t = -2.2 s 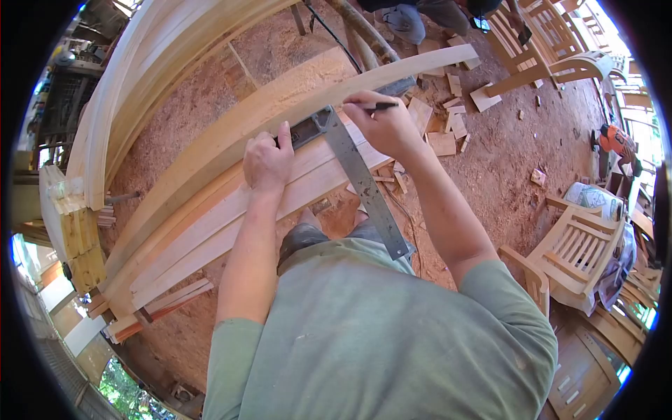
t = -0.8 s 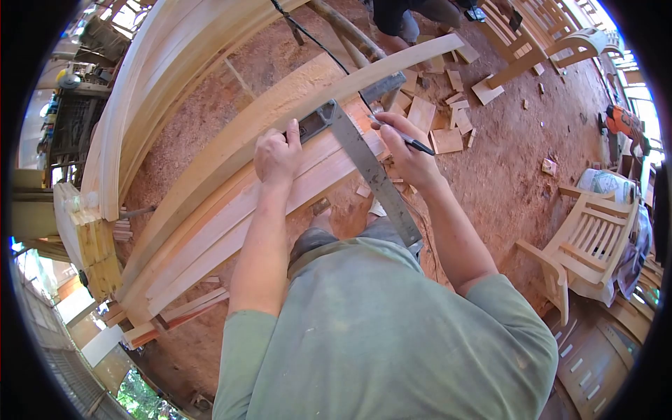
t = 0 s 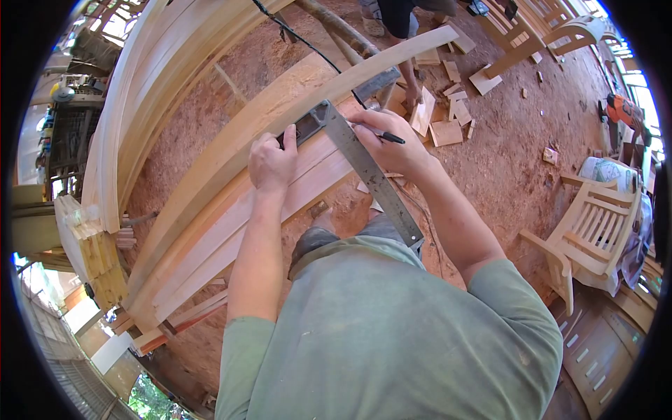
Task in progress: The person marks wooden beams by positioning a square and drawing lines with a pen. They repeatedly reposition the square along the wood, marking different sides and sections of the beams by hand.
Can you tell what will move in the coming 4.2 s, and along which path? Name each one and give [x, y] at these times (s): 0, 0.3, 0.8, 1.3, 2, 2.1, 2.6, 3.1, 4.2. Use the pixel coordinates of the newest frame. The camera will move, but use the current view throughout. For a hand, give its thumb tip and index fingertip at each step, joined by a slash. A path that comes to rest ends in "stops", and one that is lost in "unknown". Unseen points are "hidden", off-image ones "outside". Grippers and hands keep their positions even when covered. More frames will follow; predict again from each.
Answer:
metal try square with dark handle: [355, 151] [353, 150] [354, 150] [354, 149] [355, 149] [355, 150] [336, 141] [136, 232] [327, 140]
black pen: [377, 132] [388, 146] [372, 90] [355, 78] [359, 90] [367, 110] [448, 143] [439, 182] [377, 166]
left hand: [292, 127]/[279, 146] [292, 127]/[278, 147] [291, 127]/[278, 146] [292, 127]/[279, 146] [292, 126]/[279, 146] [291, 127]/[280, 146] [265, 127]/[258, 150] [178, 259]/[190, 274] [319, 214]/[324, 220]
right hand: [358, 128]/[352, 122] [372, 143]/[367, 139] [355, 117]/[364, 118] [345, 106]/[354, 106] [337, 104]/[342, 101] [347, 113]/[347, 111] [425, 127]/[419, 122] [448, 161]/[436, 165] [359, 187]/[355, 188]

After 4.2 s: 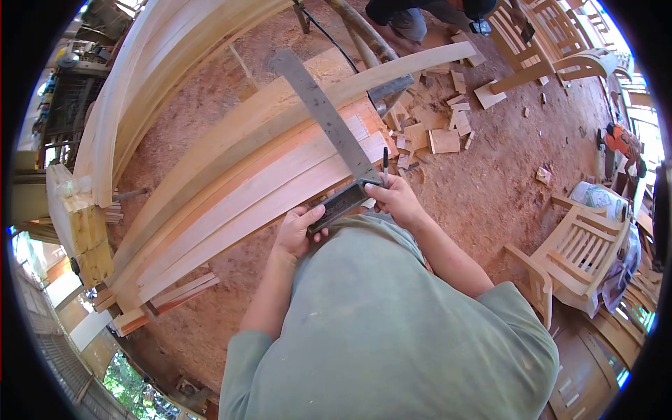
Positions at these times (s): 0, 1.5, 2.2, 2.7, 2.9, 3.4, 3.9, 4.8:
metal try square with dark handle: [339, 136] [349, 132] [350, 132] [350, 130] [349, 130] [350, 128] [352, 130] [333, 136]
black pen: [385, 168] [438, 164] [404, 162] [402, 162] [406, 165] [404, 155] [405, 155] [379, 169]
left hand: [323, 208]/[326, 214] [322, 194]/[314, 191] [322, 193]/[315, 193] [323, 194]/[315, 192] [323, 193]/[314, 192] [324, 193]/[314, 193] [323, 192]/[317, 192] [305, 203]/[300, 200]
right hand: [365, 186]/[361, 186] [414, 152]/[412, 148] [388, 156]/[386, 144] [388, 155]/[385, 148] [394, 166]/[394, 162] [387, 152]/[384, 142] [389, 153]/[385, 147] [361, 175]/[355, 182]

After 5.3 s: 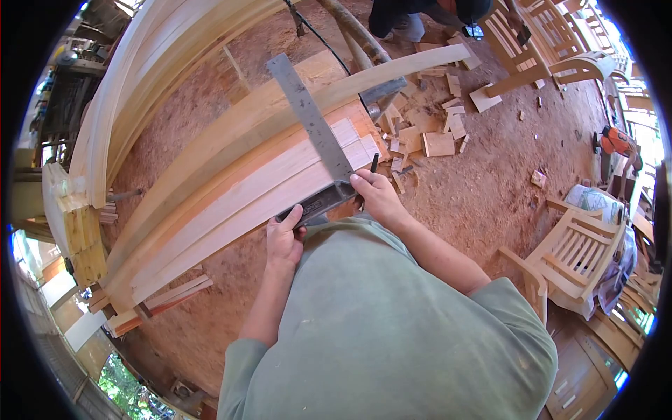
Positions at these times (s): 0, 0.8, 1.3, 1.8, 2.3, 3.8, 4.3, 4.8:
metal try square with dark handle: [321, 138] [325, 139] [324, 138] [325, 138] [325, 137] [356, 182] [367, 243] [245, 232]
black pen: [373, 171] [410, 174] [380, 174] [381, 163] [389, 176] [411, 205] [408, 223] [285, 232]
left hand: [298, 206]/[290, 200] [298, 205]/[289, 199] [299, 204]/[289, 200] [298, 204]/[289, 199] [298, 205]/[288, 199] [295, 234]/[299, 238] [280, 226]/[303, 238] [183, 242]/[195, 246]
right hand: [352, 177]/[345, 185] [380, 166]/[377, 169] [364, 170]/[358, 156] [363, 162]/[359, 153] [370, 177]/[364, 166] [393, 194]/[386, 170] [407, 215]/[392, 209] [277, 243]/[287, 240]

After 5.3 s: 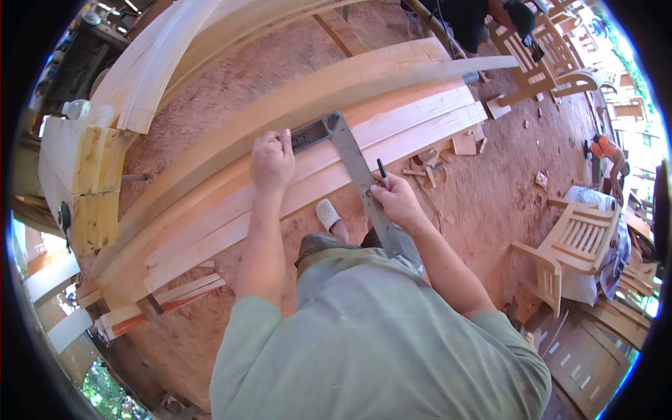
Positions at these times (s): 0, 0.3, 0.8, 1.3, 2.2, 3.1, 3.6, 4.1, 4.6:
metal try square with dark handle: [356, 166] [356, 165] [353, 162] [354, 162] [354, 161] [356, 161] [335, 173] stops
black pen: [383, 176] [421, 180] [413, 162] [384, 147] [391, 153] [389, 137] [383, 154] [362, 154] [362, 159]
left hand: [289, 131]/[284, 147] [289, 130]/[282, 149] [289, 130]/[280, 148] [290, 132]/[282, 145] [290, 131]/[282, 147] [291, 130]/[284, 149] [270, 141]/[263, 158] stops
right hand: [372, 188]/[367, 183] [404, 175]/[396, 182] [394, 150]/[387, 138] [364, 139]/[361, 130] [370, 146]/[366, 141] [363, 132]/[360, 127] [356, 144]/[351, 137] [339, 145]/[337, 141] [340, 150]/[339, 146]

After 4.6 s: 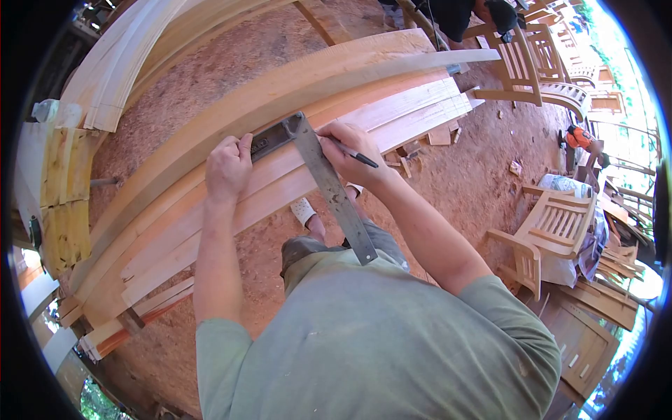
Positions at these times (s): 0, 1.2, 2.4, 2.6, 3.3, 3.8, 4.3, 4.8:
metal try square with dark handle: [321, 166] [302, 161] [298, 134] [314, 132] stops
black pen: [351, 152] [396, 222] [347, 170] [357, 166] [358, 159] stops
left hand: [249, 135]/[240, 150] [228, 143]/[218, 160] [287, 236]/[279, 224] [294, 219]/[288, 208] [295, 202]/[293, 194] [295, 202]/[290, 193] stops
right hand: [327, 143]/[326, 139] [377, 197]/[368, 193] [340, 200]/[335, 204] [348, 191]/[342, 193] [348, 185]/[345, 188] stops

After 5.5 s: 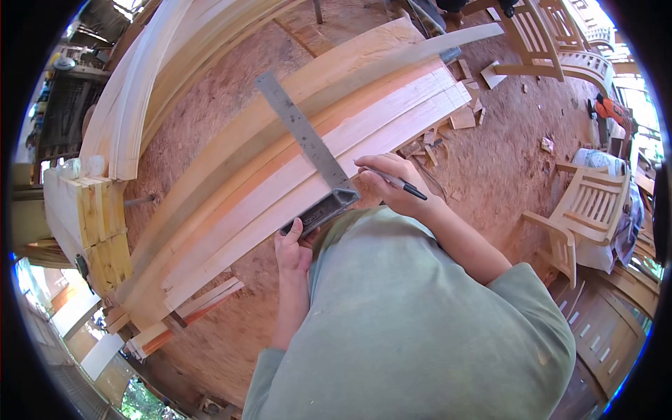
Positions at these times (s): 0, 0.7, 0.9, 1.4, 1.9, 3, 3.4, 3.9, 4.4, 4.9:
metal try square with dark handle: [314, 147] [314, 149] [313, 147] [314, 148] [314, 147] [314, 145] [315, 145] [314, 146] [298, 157] [298, 158]
black pen: [396, 182] [387, 185] [387, 186] [377, 188] [375, 185] [372, 180] [374, 183] [374, 173] [355, 183] [354, 181]
left hand: [297, 219]/[291, 210] [295, 219]/[291, 210] [295, 218]/[291, 210] [295, 219]/[290, 210] [295, 218]/[290, 209] [296, 218]/[289, 209] [296, 217]/[290, 209] [296, 218]/[290, 209] [282, 229]/[277, 219] [281, 229]/[276, 218]
right hand: [364, 177]/[362, 166] [362, 181]/[362, 170] [364, 181]/[361, 169] [358, 184]/[357, 174] [355, 183]/[355, 176] [353, 178]/[352, 169] [354, 179]/[356, 174] [350, 187]/[344, 194] [332, 198]/[328, 204] [331, 197]/[328, 203]

